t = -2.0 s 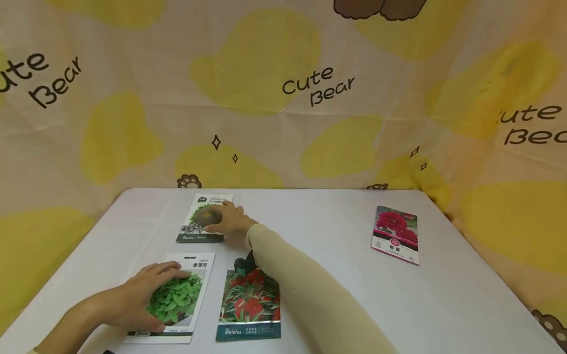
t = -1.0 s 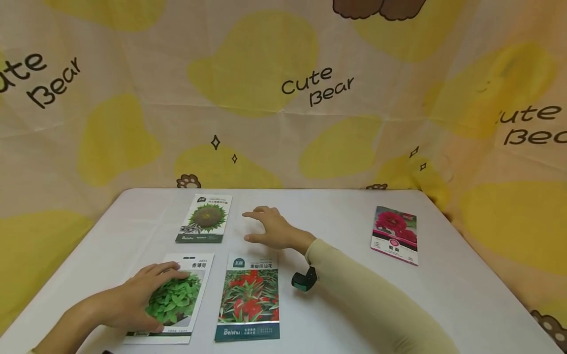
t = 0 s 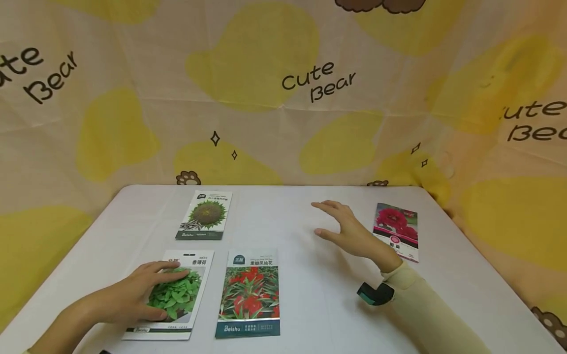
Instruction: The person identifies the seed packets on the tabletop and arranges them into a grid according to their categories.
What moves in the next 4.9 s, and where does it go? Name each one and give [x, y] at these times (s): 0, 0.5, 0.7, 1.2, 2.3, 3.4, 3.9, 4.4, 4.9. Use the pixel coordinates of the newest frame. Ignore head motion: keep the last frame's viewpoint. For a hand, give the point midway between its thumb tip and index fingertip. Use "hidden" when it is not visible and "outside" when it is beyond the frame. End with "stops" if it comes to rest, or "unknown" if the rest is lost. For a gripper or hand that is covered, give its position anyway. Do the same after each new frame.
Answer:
pink flower seed packet: [396, 231] [396, 231] [396, 231] [397, 230] [380, 228] [354, 222] [344, 220] [334, 218] [325, 217]
right hand: [310, 219] [359, 208] [373, 214] [387, 231] [372, 231] [346, 224] [336, 222] [326, 221] [318, 220]

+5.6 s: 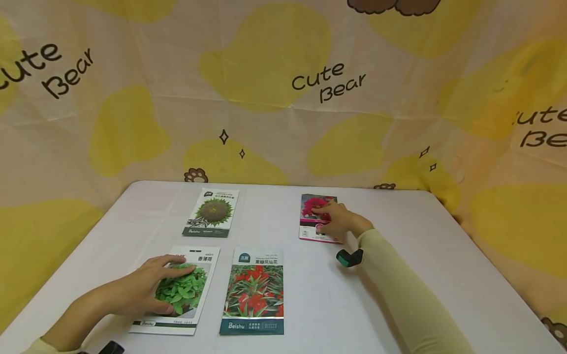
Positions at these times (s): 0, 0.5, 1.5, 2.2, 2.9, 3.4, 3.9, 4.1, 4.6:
pink flower seed packet: [318, 217] [308, 216] [287, 214] [273, 214] [264, 214] stops
right hand: [310, 220] [300, 220] [279, 216] [264, 216] [256, 217] stops

